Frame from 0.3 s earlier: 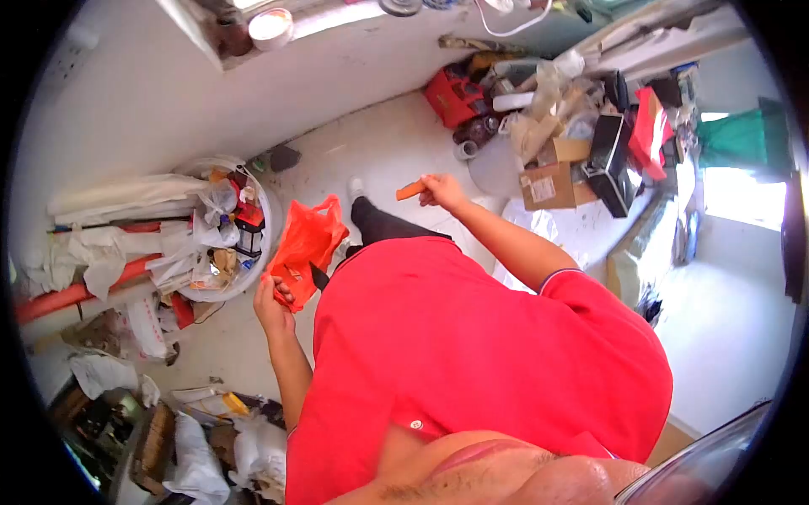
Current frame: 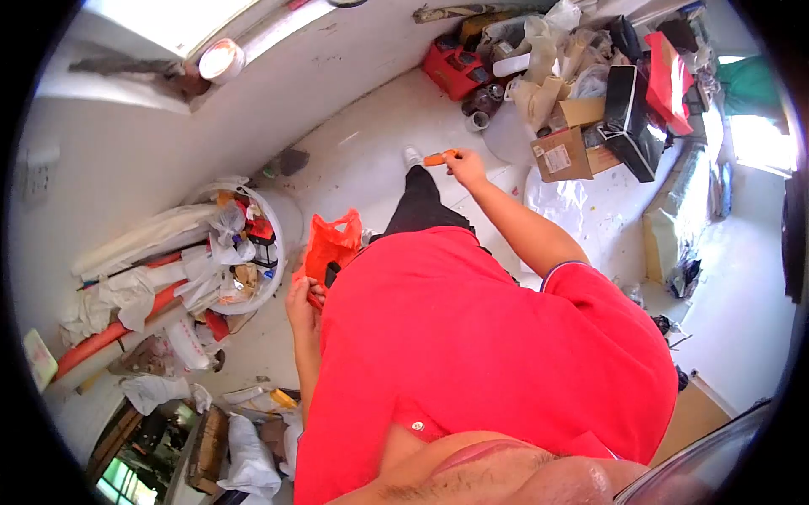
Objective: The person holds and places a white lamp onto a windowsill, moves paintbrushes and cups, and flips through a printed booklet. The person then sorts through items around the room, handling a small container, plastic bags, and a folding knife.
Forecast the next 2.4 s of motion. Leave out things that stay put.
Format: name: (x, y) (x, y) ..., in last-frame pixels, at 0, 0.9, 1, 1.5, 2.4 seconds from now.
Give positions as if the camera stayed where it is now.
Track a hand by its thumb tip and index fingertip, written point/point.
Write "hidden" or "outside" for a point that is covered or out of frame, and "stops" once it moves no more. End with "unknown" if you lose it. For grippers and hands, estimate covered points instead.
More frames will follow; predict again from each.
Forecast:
orange-red plastic bag: (330, 249) (384, 164) (389, 158) (392, 170) (297, 351)
orange folding knife: (437, 159) (479, 77) hidden hidden hidden
left hand: (303, 277)/(311, 281) (385, 184)/(390, 191) (390, 178)/(395, 185) (379, 198)/(386, 206) (312, 380)/(318, 376)
right hand: (444, 155)/(446, 157) (480, 77)/(485, 78) (476, 78)/(482, 79) (456, 162)/(456, 164) (319, 230)/(319, 223)

